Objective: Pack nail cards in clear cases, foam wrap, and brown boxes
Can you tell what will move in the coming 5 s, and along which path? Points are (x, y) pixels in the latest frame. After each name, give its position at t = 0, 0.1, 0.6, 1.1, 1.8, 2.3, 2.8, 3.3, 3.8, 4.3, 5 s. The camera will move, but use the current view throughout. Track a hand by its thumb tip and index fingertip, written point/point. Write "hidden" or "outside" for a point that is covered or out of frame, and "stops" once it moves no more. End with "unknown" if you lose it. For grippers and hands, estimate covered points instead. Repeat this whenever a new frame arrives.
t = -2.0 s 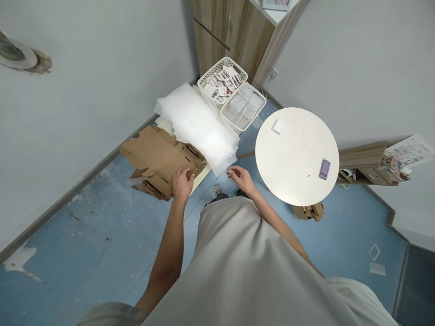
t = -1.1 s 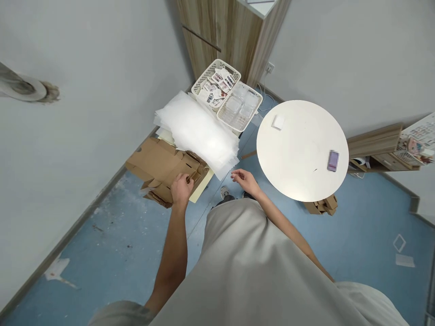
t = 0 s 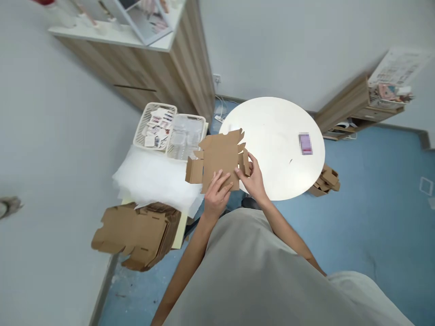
brown cardboard mailer box: (219, 160) (238, 152) (269, 149) (266, 148) (267, 151) stops
left hand: (228, 187)/(233, 186) (241, 180)/(246, 180) (257, 175)/(265, 169) (253, 164)/(250, 154) (253, 155)/(253, 153) (248, 159)/(248, 156) (250, 162)/(249, 162) (250, 163)/(250, 162) (251, 164)/(251, 164) stops
right hand: (237, 166)/(243, 152) (258, 158)/(255, 152) (282, 156)/(276, 158) (276, 158)/(274, 154) (266, 158)/(275, 150) (258, 177)/(268, 157) (261, 176)/(266, 155) (262, 172)/(267, 154) (263, 168)/(270, 155) (278, 168)/(277, 167) (274, 167)/(272, 168)

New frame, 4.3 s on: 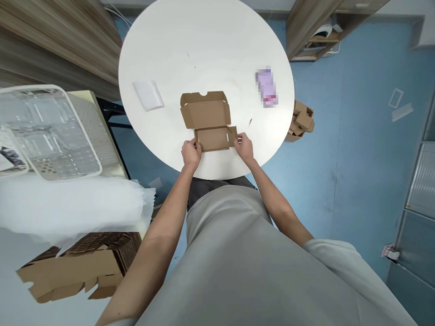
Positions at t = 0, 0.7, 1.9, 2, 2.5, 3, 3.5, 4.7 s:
brown cardboard mailer box: (209, 123) (209, 125) (208, 124) (208, 124) (208, 124) (208, 124) (210, 125) (215, 153)
white foam-wrapped packet: (148, 94) (148, 94) (155, 108) (155, 109) (213, 141) (215, 138) (213, 140) hidden
right hand: (235, 139)/(234, 137) (230, 138)/(228, 139) (235, 139)/(235, 144) (230, 138)/(230, 142) (216, 143)/(219, 138) (219, 142)/(220, 140) (227, 124)/(235, 115) (234, 165)/(227, 149)

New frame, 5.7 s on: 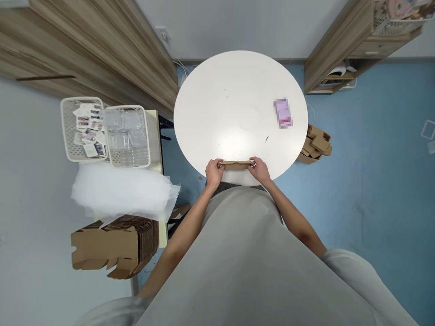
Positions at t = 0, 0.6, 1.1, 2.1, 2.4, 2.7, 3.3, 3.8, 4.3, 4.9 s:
brown cardboard mailer box: (237, 165) (236, 166) (237, 167) (239, 168) (240, 172) (240, 172) (240, 169) (244, 178) (260, 176) (317, 169)
left hand: (224, 165)/(224, 161) (222, 168)/(224, 161) (222, 170)/(224, 161) (226, 169)/(229, 161) (226, 174)/(230, 164) (227, 171)/(230, 165) (229, 170)/(228, 162) (229, 177)/(229, 177) (247, 183)/(245, 175) (307, 174)/(303, 168)
right hand: (249, 165)/(248, 160) (248, 166)/(246, 165) (251, 169)/(249, 163) (248, 174)/(249, 167) (247, 178)/(251, 163) (251, 174)/(251, 167) (250, 171)/(253, 167) (254, 186)/(257, 177) (271, 187)/(275, 173) (332, 178)/(328, 170)

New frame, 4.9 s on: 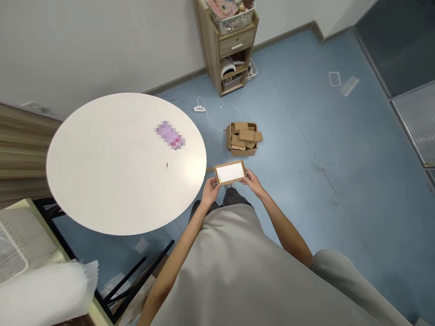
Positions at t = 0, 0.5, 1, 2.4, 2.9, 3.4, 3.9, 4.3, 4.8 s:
brown cardboard mailer box: (230, 172) (246, 148) (246, 129) hidden hidden hidden hidden hidden hidden
left hand: (219, 183)/(216, 179) (236, 157)/(234, 152) (234, 154)/(232, 149) (50, 284)/(62, 273) outside/(21, 316) outside/(15, 296) outside/(4, 297) outside outside
right hand: (240, 176)/(241, 167) (259, 148)/(258, 145) (260, 146)/(260, 143) (55, 264)/(71, 253) outside/(7, 307) outside/(27, 291) (28, 287)/(55, 272) (2, 303)/(34, 283) (4, 307)/(38, 285)

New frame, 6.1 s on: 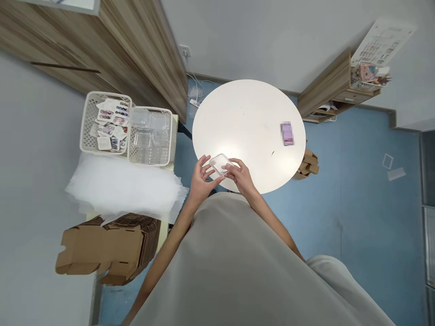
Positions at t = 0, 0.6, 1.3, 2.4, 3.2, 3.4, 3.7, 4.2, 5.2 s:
clear hinged plastic case: (220, 165) (230, 167) (242, 170) (222, 173) (217, 170) (219, 167) (226, 163) (235, 165) (218, 153)
left hand: (224, 176)/(207, 154) (220, 161)/(220, 157) (234, 172)/(230, 167) (214, 185)/(219, 160) (208, 170)/(218, 169) (212, 170)/(220, 168) (225, 175)/(227, 166) (234, 180)/(233, 167) (197, 166)/(198, 165)
right hand: (226, 163)/(228, 161) (241, 164)/(242, 165) (244, 174)/(252, 162) (236, 173)/(229, 165) (222, 160)/(223, 161) (226, 158)/(225, 160) (230, 154)/(224, 154) (236, 151)/(230, 154) (221, 151)/(220, 150)

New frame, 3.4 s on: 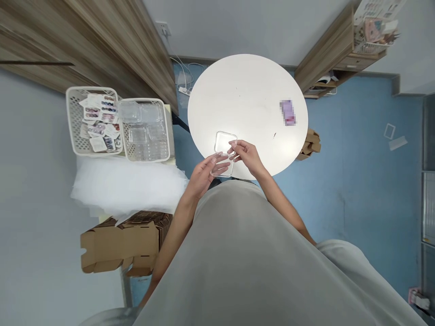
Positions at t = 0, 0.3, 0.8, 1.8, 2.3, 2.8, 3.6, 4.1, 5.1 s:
clear hinged plastic case: (224, 154) (231, 148) (240, 150) (218, 142) (220, 140) stops
white card of press-on nails: hidden hidden hidden hidden hidden (92, 145) (134, 148) (173, 150) (229, 144)
left hand: (217, 157)/(225, 154) (233, 160)/(232, 151) (242, 165)/(239, 152) (200, 156)/(200, 155) (132, 152)/(133, 150) (113, 144)/(98, 138) unknown
right hand: (230, 142)/(229, 145) (233, 138)/(227, 140) (240, 134)/(233, 138) (221, 138)/(220, 137) (218, 134)/(220, 134) (127, 142)/(142, 143) (129, 152)/(142, 153) (176, 149)/(185, 149) (235, 149)/(234, 150)

